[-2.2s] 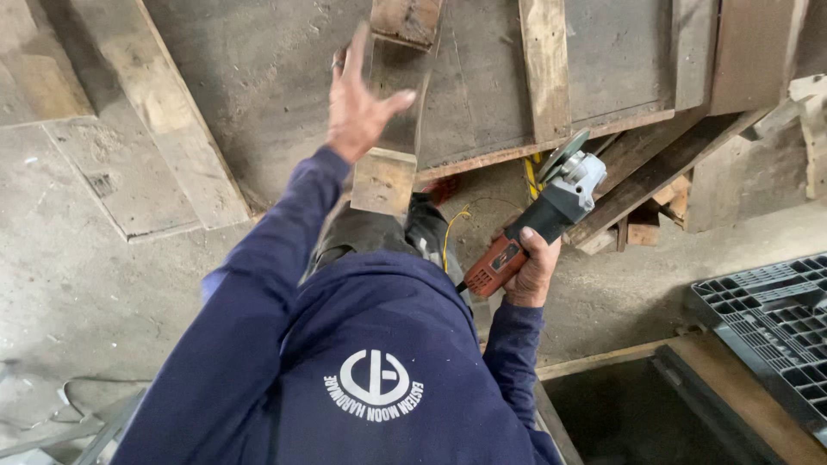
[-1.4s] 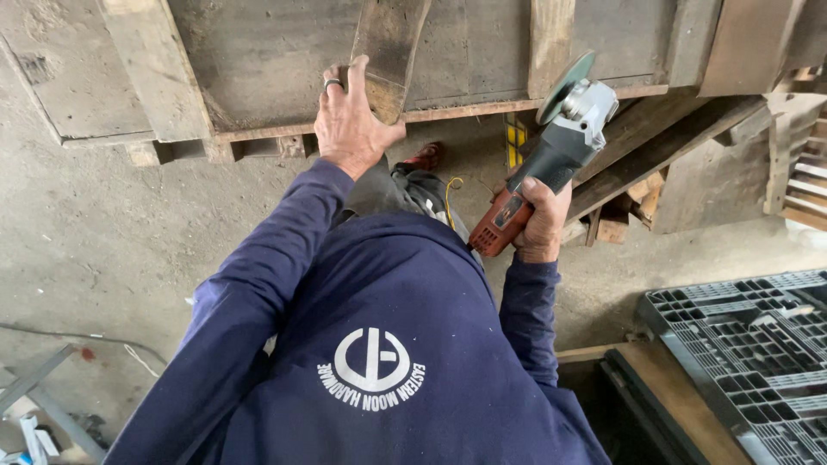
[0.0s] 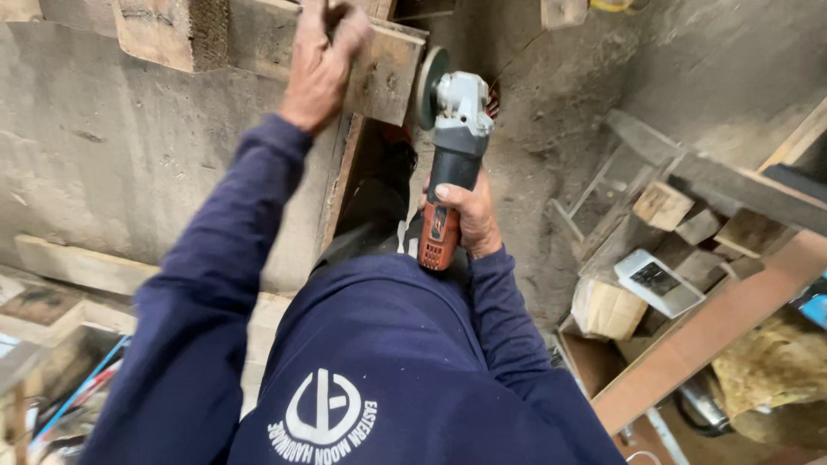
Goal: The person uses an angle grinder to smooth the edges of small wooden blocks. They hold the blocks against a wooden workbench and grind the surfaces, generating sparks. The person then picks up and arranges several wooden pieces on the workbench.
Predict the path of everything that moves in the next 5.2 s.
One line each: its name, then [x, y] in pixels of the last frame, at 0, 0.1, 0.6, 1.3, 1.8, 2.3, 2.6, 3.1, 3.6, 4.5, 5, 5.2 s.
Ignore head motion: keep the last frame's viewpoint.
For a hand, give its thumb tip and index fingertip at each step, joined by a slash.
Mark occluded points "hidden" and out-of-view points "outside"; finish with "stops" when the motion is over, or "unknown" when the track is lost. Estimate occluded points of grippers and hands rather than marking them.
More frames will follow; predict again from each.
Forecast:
orange and grey angle grinder: [454, 161] [446, 160] [448, 160] [455, 150] [458, 139] [459, 139] [457, 135] [454, 135] [454, 148] [446, 164] [450, 160] [448, 155]
left hand: [365, 38]/[352, 0] [355, 11]/[357, 7] [361, 8]/[354, 12] [359, 13]/[346, 19] [384, 19]/[375, 18] [388, 18]/[375, 26] [386, 15]/[375, 26] [384, 20]/[373, 29] [386, 19]/[376, 18] stops
right hand: [442, 188]/[436, 169] [437, 190]/[429, 171] [437, 183]/[434, 158] [446, 176]/[443, 148] [444, 160]/[442, 141] [453, 162]/[450, 138] [448, 152]/[447, 137] [446, 159]/[444, 136] [443, 171]/[444, 146] [433, 191]/[430, 170] [438, 184]/[439, 158] [436, 177]/[435, 159]

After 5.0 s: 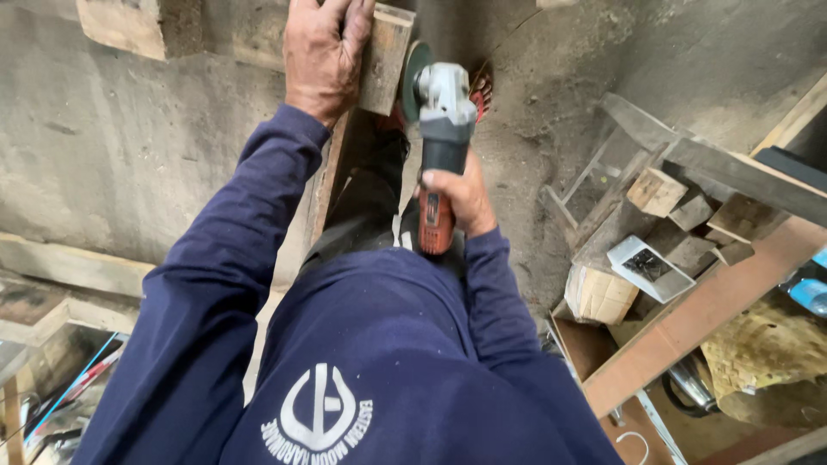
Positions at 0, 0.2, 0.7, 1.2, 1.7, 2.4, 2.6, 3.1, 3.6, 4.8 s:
orange and grey angle grinder: [442, 150] [439, 144] [445, 148] [447, 130] [443, 145] [434, 166] [434, 170] [437, 158] [432, 171] [438, 152]
left hand: [369, 1]/outside [369, 2]/outside [368, 1]/outside outside [370, 0]/outside [370, 3]/[359, 8] stops
right hand: [430, 175]/[431, 147] [428, 167]/[426, 148] [435, 173]/[432, 147] [441, 153]/[433, 141] [437, 166]/[432, 150] [423, 192]/[420, 176] [424, 202]/[424, 173] [426, 182]/[425, 158] [423, 202]/[424, 167] [431, 173]/[429, 154]

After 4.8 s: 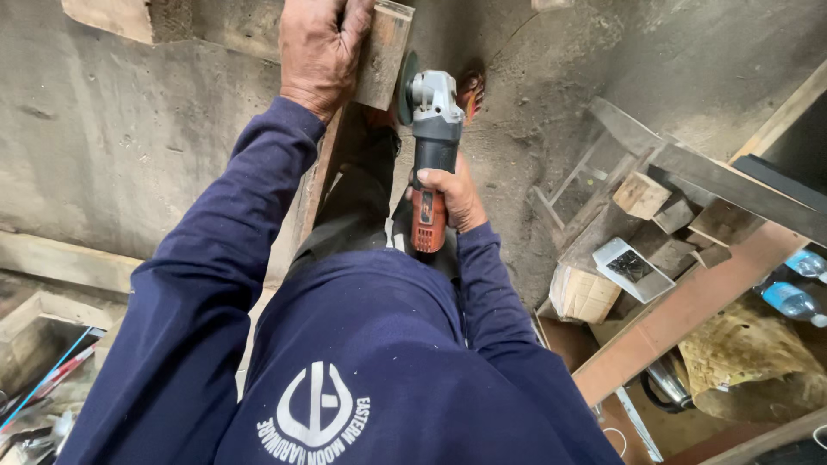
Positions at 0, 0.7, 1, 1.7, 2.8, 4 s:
orange and grey angle grinder: [433, 152] [438, 147] [437, 141] [428, 168] [436, 153] [439, 134]
right hand: [425, 173]/[423, 153] [427, 169]/[428, 146] [427, 164]/[427, 138] [418, 195]/[416, 169] [430, 176]/[427, 152] [433, 159]/[424, 148]

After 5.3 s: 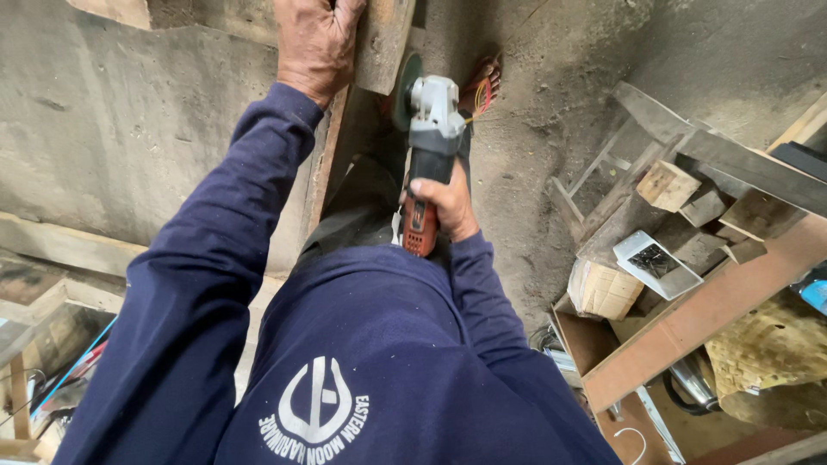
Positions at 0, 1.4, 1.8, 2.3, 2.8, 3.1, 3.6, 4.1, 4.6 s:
orange and grey angle grinder: [430, 156] [451, 104] [444, 130] [449, 137] [443, 152] [444, 166] [452, 100] [439, 170] [467, 107]
wooden plank with attached blocks: [236, 17] [236, 2] [234, 2] [236, 12] [242, 16] [240, 13] [240, 12] [254, 17] outside
left hand: outside outside outside outside outside outside outside outside [390, 176]/[401, 153]
right hand: [417, 183]/[414, 164] [443, 128]/[440, 111] [437, 155]/[431, 140] [443, 160]/[432, 153] [434, 186]/[426, 163] [436, 191]/[430, 171] [445, 125]/[435, 119] [433, 191]/[434, 172] [438, 164]/[470, 82]

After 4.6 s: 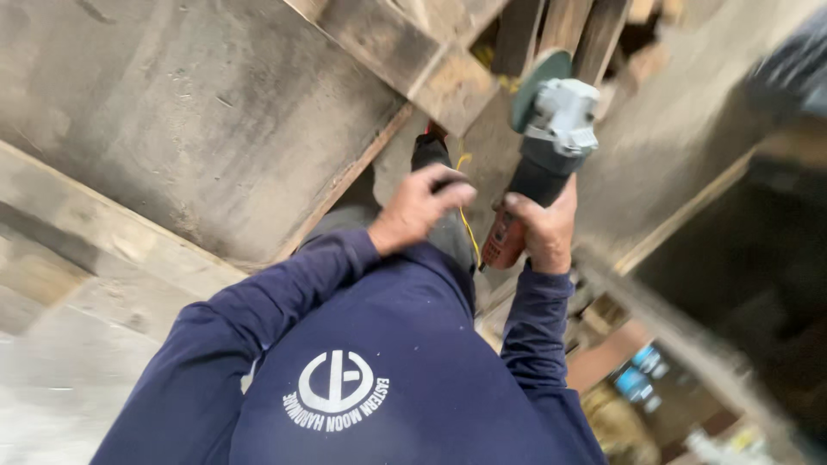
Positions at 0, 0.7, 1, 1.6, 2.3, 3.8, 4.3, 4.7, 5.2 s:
orange and grey angle grinder: [540, 168] [441, 31] [405, 20] outside [381, 3] outside outside outside outside
left hand: [467, 194]/[465, 183] [489, 32]/[477, 19] [440, 7]/[438, 11] outside outside/[424, 1] outside outside outside outside
right hand: [511, 196]/[541, 155] [485, 118]/[468, 35] [450, 106]/[447, 12] [424, 84]/outside [426, 95]/[432, 6] [445, 72]/outside [433, 72]/outside [439, 79]/outside [431, 75]/outside

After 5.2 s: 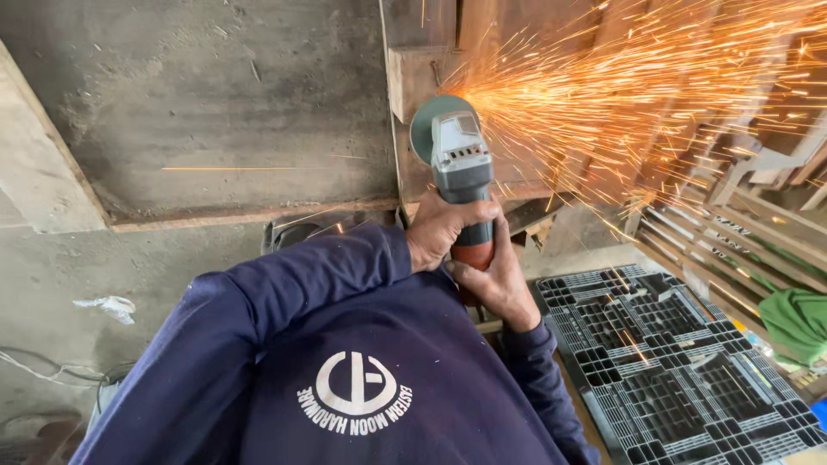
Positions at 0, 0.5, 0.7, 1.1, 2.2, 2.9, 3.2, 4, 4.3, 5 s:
orange and grey angle grinder: [461, 180] [457, 177] [461, 177] [475, 176] [471, 154] [467, 151] [469, 154] [473, 145] stops
left hand: [493, 210]/[491, 198] [488, 204]/[485, 195] [490, 207]/[488, 198] [499, 212]/[502, 206] [497, 186]/[498, 176] [497, 180]/[496, 170] [499, 185]/[499, 175] [501, 178]/[502, 170] [500, 179]/[500, 171] [501, 185]/[503, 169]
right hand: [453, 261]/[489, 195] [447, 261]/[483, 196] [450, 260]/[489, 198] [453, 253]/[499, 195] [455, 235]/[502, 167] [455, 238]/[499, 167] [455, 237]/[499, 171] [459, 237]/[501, 172] [458, 245]/[496, 185] [457, 228]/[499, 161]

